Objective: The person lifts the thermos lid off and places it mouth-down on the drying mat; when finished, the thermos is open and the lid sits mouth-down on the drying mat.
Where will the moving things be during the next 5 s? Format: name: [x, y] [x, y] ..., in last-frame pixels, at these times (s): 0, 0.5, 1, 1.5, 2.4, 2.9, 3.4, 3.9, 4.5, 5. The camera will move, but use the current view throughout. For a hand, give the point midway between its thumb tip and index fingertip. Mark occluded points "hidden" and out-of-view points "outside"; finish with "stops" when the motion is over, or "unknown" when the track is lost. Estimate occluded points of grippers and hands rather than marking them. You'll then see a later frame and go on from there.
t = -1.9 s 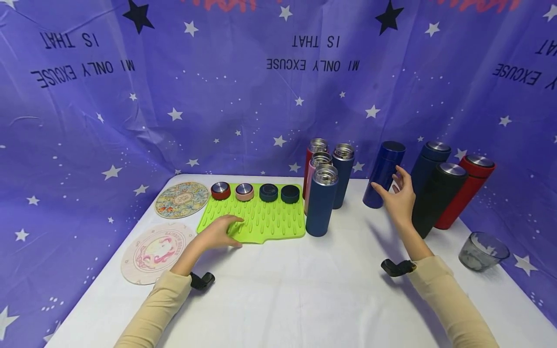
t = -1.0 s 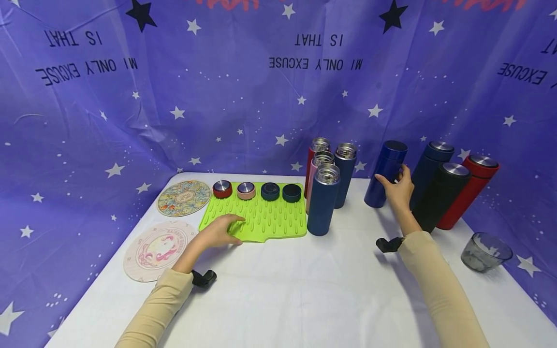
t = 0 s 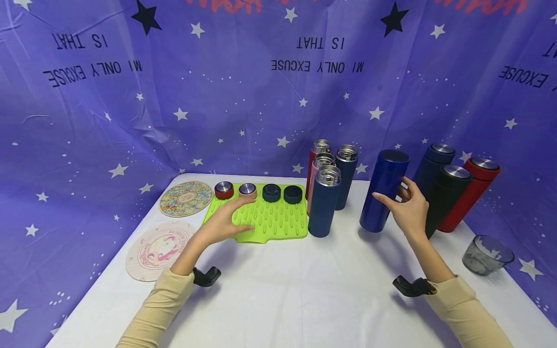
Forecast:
glossy blue thermos body: [382, 196] [366, 208] [335, 219] [325, 229] [330, 230] [332, 230] [331, 221] [332, 230] [339, 224] [333, 230]
glossy blue thermos lid: [393, 160] [373, 171] [326, 181] [307, 197] [295, 222] [294, 223] [292, 211] [294, 222] [290, 213] [294, 221]
left hand: [253, 214] [270, 199] [283, 194] [293, 201] [299, 227] [298, 227] [296, 213] [298, 225] [294, 213] [295, 225]
right hand: [388, 184] [370, 197] [335, 208] [321, 221] [319, 233] [319, 232] [319, 226] [319, 232] [316, 228] [320, 232]

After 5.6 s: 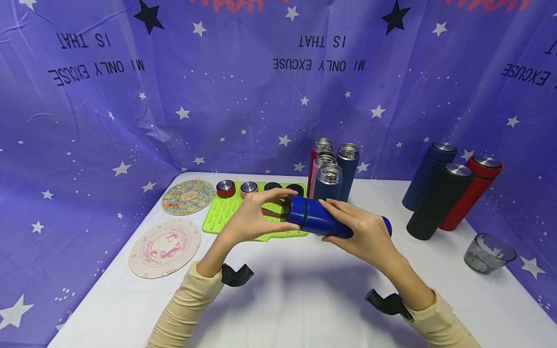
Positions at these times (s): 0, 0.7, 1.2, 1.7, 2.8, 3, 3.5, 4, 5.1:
glossy blue thermos body: [343, 221] [339, 233] [334, 227] [341, 225] [335, 224] [335, 224] [334, 220] [334, 216] [359, 210]
glossy blue thermos lid: [294, 211] [295, 223] [293, 217] [293, 213] [297, 215] [297, 217] [293, 209] [285, 204] [240, 201]
left hand: [295, 212] [301, 228] [298, 221] [297, 215] [295, 216] [294, 219] [291, 211] [285, 205] [241, 203]
right hand: [322, 224] [321, 233] [320, 229] [320, 228] [324, 227] [324, 228] [327, 224] [332, 219] [359, 199]

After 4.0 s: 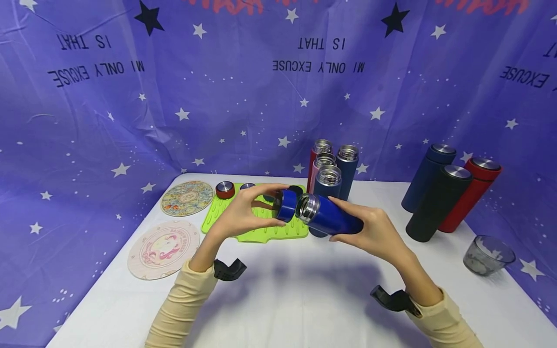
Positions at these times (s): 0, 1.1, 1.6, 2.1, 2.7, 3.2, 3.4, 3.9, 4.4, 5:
glossy blue thermos body: [333, 217] [358, 211] [364, 201] [364, 194] [353, 193] [349, 193] stops
glossy blue thermos lid: [285, 205] [239, 202] [224, 203] [220, 207] stops
left hand: [284, 206] [240, 204] [226, 203] [221, 208] [220, 207] [221, 207] [222, 203] [243, 216] [244, 231] [244, 231]
right hand: [331, 221] [358, 200] [365, 192] [367, 186] [356, 186] [351, 186] [350, 185] [354, 190] [374, 204] [432, 209]

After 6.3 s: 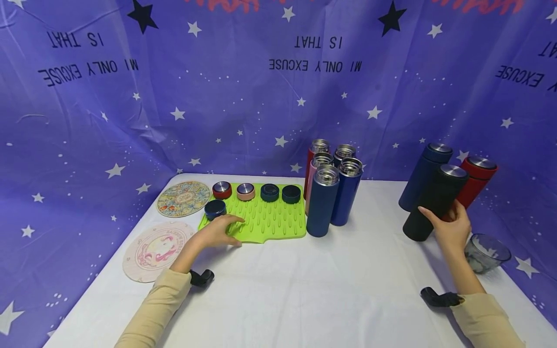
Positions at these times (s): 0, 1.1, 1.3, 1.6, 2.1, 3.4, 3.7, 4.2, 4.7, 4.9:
black thermos body: [433, 205] [369, 224] [352, 227] [332, 226] [318, 223] [333, 218] [328, 223] [327, 220] [330, 225] [329, 224]
black thermos lid with steel top: [453, 176] [370, 187] [347, 192] [316, 195] [286, 208] [287, 207] [289, 217] stops
left hand: [241, 233] [270, 199] [277, 196] [284, 198] [288, 211] [289, 210] [292, 220] [292, 213] [294, 220] [292, 218]
right hand: [437, 202] [371, 219] [354, 223] [331, 223] [314, 227] [321, 219] [322, 226] [322, 222] [324, 228] [323, 227]

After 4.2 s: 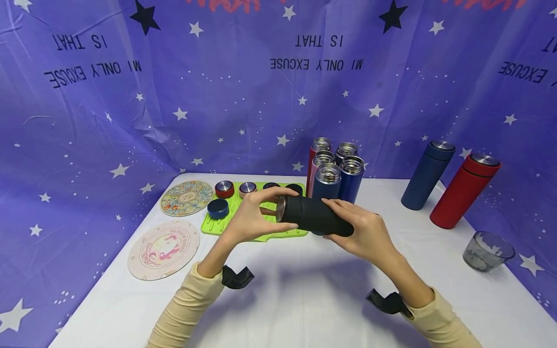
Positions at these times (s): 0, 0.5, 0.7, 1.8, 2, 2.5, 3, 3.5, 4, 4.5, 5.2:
black thermos body: [328, 217] [331, 222] [330, 221] [326, 218] [326, 219] [328, 217] [330, 218] [333, 216] [340, 215] [343, 213] [337, 215]

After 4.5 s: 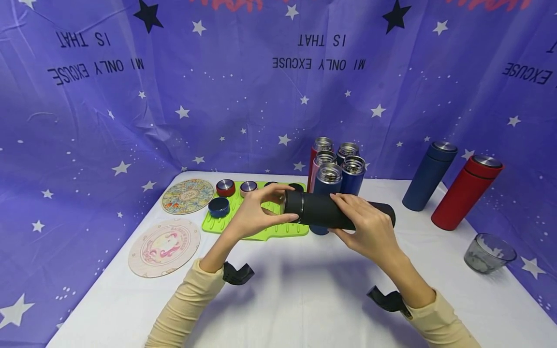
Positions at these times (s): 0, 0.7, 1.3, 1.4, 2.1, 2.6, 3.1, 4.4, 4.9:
black thermos body: [344, 213] [337, 215] [333, 203] [335, 203] [351, 206] [359, 205] [360, 205] [354, 208] [354, 208]
black thermos lid with steel top: [293, 205] [291, 206] [275, 189] [275, 190] [256, 192] [251, 199] [250, 203] [246, 205] [244, 206]
left hand: [292, 205] [293, 208] [276, 190] [276, 190] [261, 192] [255, 200] [253, 204] [249, 203] [249, 213]
right hand: [330, 215] [329, 217] [337, 209] [338, 209] [351, 204] [362, 204] [364, 204] [357, 207] [366, 208]

